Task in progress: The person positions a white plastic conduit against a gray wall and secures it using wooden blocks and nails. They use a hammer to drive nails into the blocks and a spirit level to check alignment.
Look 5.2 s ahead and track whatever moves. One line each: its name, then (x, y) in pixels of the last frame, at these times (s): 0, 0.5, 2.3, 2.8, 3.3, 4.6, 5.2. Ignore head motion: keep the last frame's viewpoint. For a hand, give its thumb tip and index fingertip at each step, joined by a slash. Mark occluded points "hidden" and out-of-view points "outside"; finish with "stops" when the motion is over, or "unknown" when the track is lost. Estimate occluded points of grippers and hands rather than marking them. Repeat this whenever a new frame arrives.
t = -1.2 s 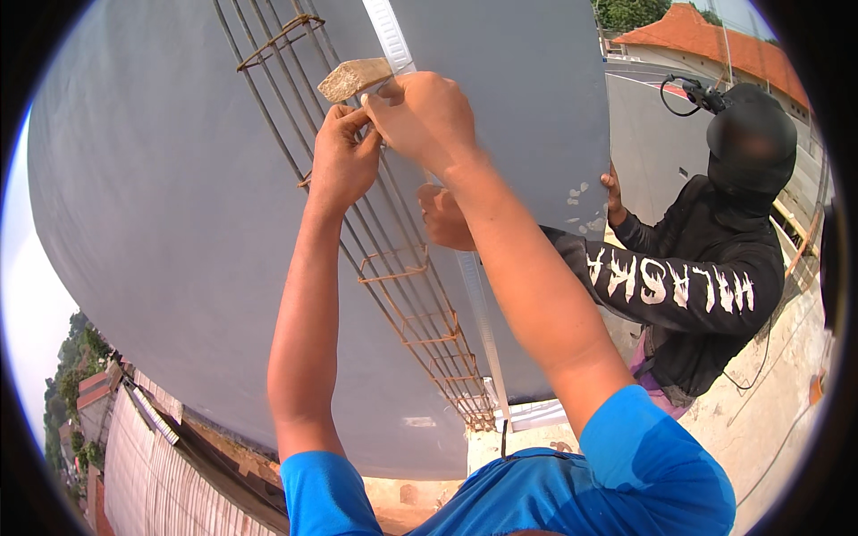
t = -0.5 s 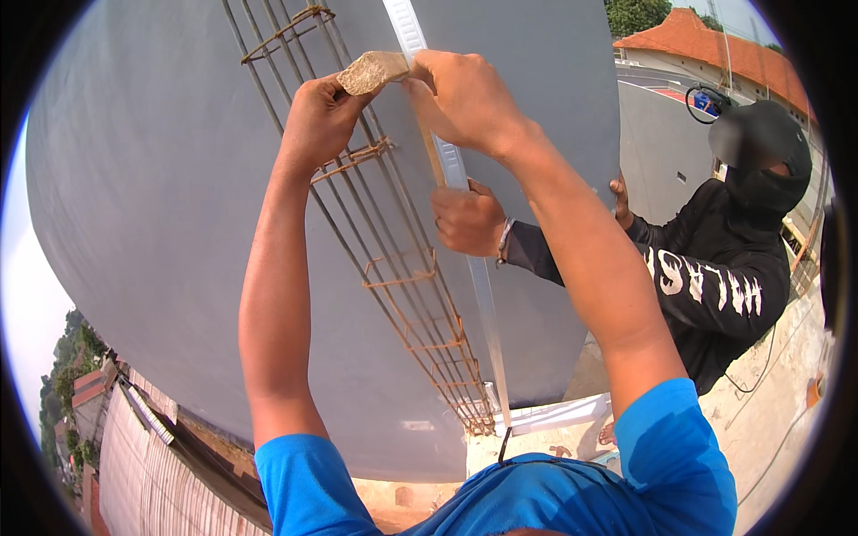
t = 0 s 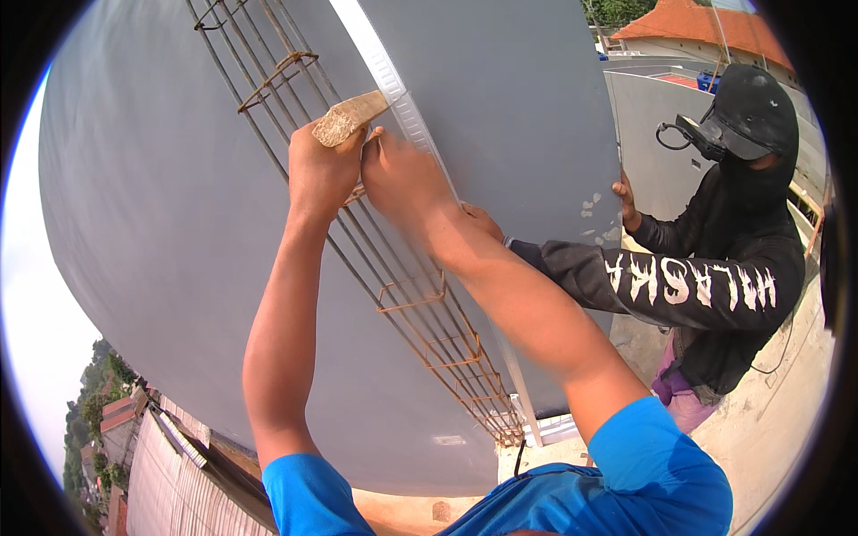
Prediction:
teal spirit level: hidden hidden (779, 388) (779, 388) (747, 411) (508, 92) (494, 92)
right hand: (381, 172)/(381, 161) (346, 139)/(343, 126) unknown

